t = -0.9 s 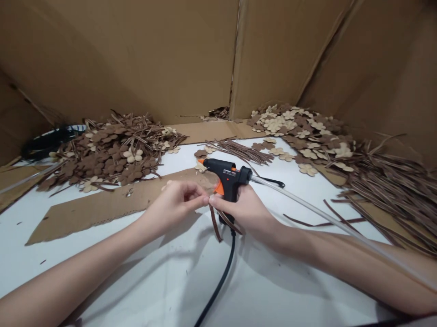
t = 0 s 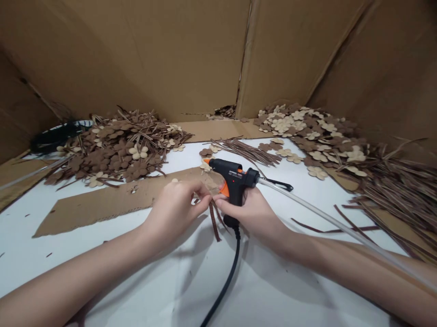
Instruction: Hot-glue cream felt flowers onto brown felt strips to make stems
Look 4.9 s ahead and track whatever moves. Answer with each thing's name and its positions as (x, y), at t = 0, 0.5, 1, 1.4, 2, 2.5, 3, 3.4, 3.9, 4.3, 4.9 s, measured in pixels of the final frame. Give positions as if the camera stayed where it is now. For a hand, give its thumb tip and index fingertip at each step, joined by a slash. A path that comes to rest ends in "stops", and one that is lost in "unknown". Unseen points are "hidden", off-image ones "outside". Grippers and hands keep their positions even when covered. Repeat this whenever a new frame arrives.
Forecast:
V-shaped brown felt strips: (216, 217) (168, 224) (173, 208) (178, 204) (178, 203) (173, 204) stops
left hand: (210, 198)/(209, 205) (165, 194)/(158, 205) (172, 188)/(170, 195) (172, 187)/(169, 194) (173, 184)/(169, 193) (167, 189)/(166, 194) (172, 187)/(170, 191) (173, 188)/(170, 192) (173, 186)/(170, 190) (176, 186)/(173, 191) (174, 187)/(170, 184)

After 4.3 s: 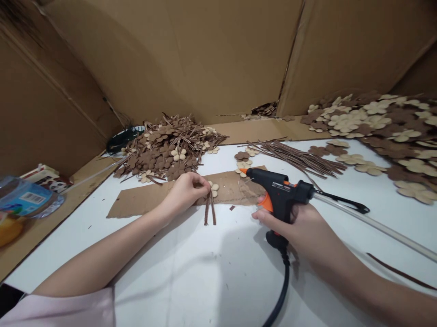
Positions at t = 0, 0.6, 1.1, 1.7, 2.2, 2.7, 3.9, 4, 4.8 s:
black and orange hot glue gun: (281, 195) (281, 196) (281, 197) (280, 198) (282, 194) (270, 207) (277, 200) (277, 199) (283, 194)
V-shaped brown felt strips: (210, 206) (209, 205) (211, 203) (209, 209) (223, 207) (251, 254) (247, 234) (247, 234) (248, 222)
cream felt flower: (213, 190) (213, 190) (211, 189) (209, 194) (215, 195) (240, 227) (234, 226) (233, 227) (236, 218)
left hand: (213, 188)/(208, 191) (210, 188)/(206, 184) (214, 189)/(209, 186) (208, 176)/(204, 182) (218, 188)/(209, 188) (245, 223)/(230, 217) (239, 231)/(223, 233) (236, 232)/(222, 235) (239, 215)/(232, 232)
right hand: (254, 212)/(258, 206) (255, 211)/(259, 207) (254, 212)/(258, 208) (256, 210)/(258, 204) (254, 208)/(257, 201) (244, 236)/(248, 228) (252, 222)/(257, 213) (252, 221)/(257, 213) (256, 211)/(262, 208)

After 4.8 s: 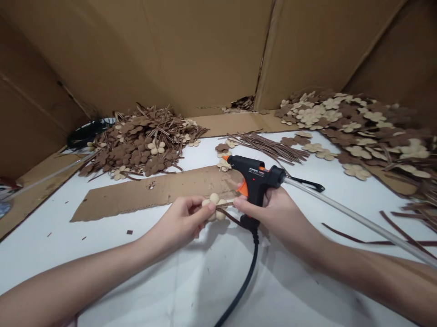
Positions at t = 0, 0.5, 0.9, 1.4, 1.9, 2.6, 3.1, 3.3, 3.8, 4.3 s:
black and orange hot glue gun: (257, 181) (253, 185) (245, 198) (247, 202) (252, 190) (250, 193) (245, 196) stops
V-shaped brown felt strips: (227, 210) (227, 214) (226, 206) (215, 194) (215, 183) (201, 174) (198, 178) stops
cream felt flower: (214, 206) (216, 207) (217, 204) (201, 191) (199, 189) (194, 186) stops
left hand: (218, 204)/(212, 221) (221, 209)/(216, 224) (220, 207)/(216, 215) (207, 192)/(204, 195) (203, 189)/(201, 197) (195, 185)/(198, 192) stops
right hand: (233, 198)/(239, 195) (230, 203)/(234, 198) (224, 222)/(218, 228) (225, 224)/(226, 237) (229, 208)/(233, 225) (238, 196)/(248, 235) (233, 199)/(250, 241) (233, 198)/(247, 237) (235, 199)/(251, 240) (235, 206)/(249, 247)

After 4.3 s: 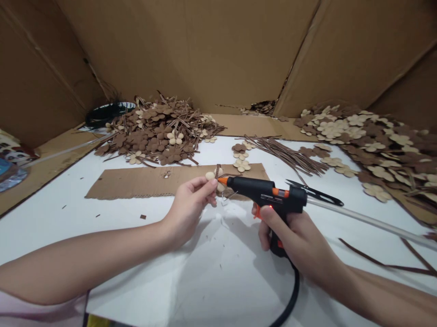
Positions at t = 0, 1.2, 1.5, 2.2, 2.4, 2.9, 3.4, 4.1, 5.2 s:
black and orange hot glue gun: (272, 199) (299, 186) (299, 186) (287, 184) (281, 187) (283, 186) (282, 186) (275, 189) (275, 190)
V-shaped brown felt strips: (218, 173) (227, 176) (228, 178) (250, 205) (249, 213) (249, 209) (246, 212) (245, 211) (245, 206)
cream felt flower: (215, 180) (219, 181) (218, 183) (243, 210) (242, 214) (241, 213) (239, 216) (236, 210) (236, 206)
left hand: (217, 180)/(219, 189) (221, 181)/(220, 191) (221, 181)/(220, 192) (245, 210)/(237, 221) (249, 214)/(240, 226) (224, 183)/(218, 206) (242, 210)/(231, 225) (239, 207)/(230, 222) (233, 196)/(235, 207)
right hand: (259, 205)/(266, 248) (287, 187)/(274, 222) (285, 186)/(269, 204) (257, 197)/(257, 197) (251, 203)/(262, 211) (254, 199)/(256, 202) (253, 201)/(259, 203) (246, 211)/(255, 208) (249, 207)/(253, 201)

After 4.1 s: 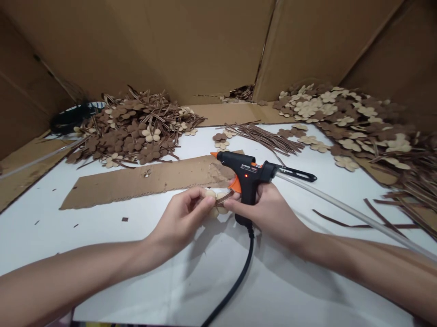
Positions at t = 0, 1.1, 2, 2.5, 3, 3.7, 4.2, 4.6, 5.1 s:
V-shaped brown felt strips: (223, 200) (223, 195) (224, 195) (222, 195) (220, 204) (179, 155) (156, 148) (142, 120) (137, 121)
cream felt flower: (214, 201) (214, 197) (216, 196) (213, 194) (209, 201) (164, 148) (147, 133) (131, 101) (126, 104)
left hand: (215, 197)/(209, 213) (209, 188)/(214, 197) (191, 167)/(189, 181) (220, 196)/(213, 208) (217, 202)/(205, 211) (167, 147)/(168, 158) (146, 137)/(139, 139) (129, 110)/(126, 112) (127, 102)/(123, 102)
right hand: (223, 200)/(232, 196) (226, 196)/(231, 189) (226, 195)/(231, 189) (225, 195)/(232, 194) (230, 183)/(231, 183) (233, 179)/(234, 189) (231, 180)/(232, 187) (230, 181)/(232, 190) (229, 181)/(231, 192)

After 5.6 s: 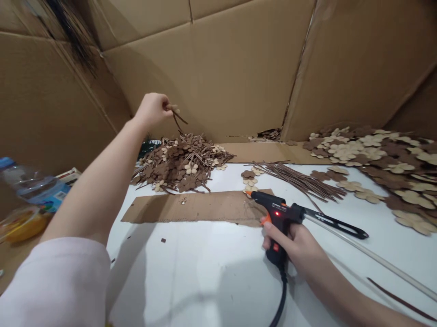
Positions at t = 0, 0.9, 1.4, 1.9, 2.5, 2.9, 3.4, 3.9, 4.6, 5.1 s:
black and orange hot glue gun: (280, 215) (284, 212) (282, 212) (284, 210) (301, 198) (313, 213) (313, 215) (312, 216) (306, 222) (303, 222)
left hand: (174, 118)/(170, 117) (186, 161)/(177, 170) (162, 136)/(157, 144) (152, 179)/(158, 165) (222, 206)/(220, 202) (225, 200)/(217, 206) (226, 208)/(230, 205) (227, 207)/(227, 210) (228, 206)/(225, 209) (230, 208)/(223, 213)
right hand: (261, 218)/(264, 233) (262, 216)/(267, 229) (262, 216)/(265, 226) (264, 214)/(267, 223) (281, 207)/(284, 209) (293, 218)/(303, 238) (293, 218)/(295, 230) (291, 220)/(293, 229) (286, 227)/(294, 243) (285, 232)/(288, 238)

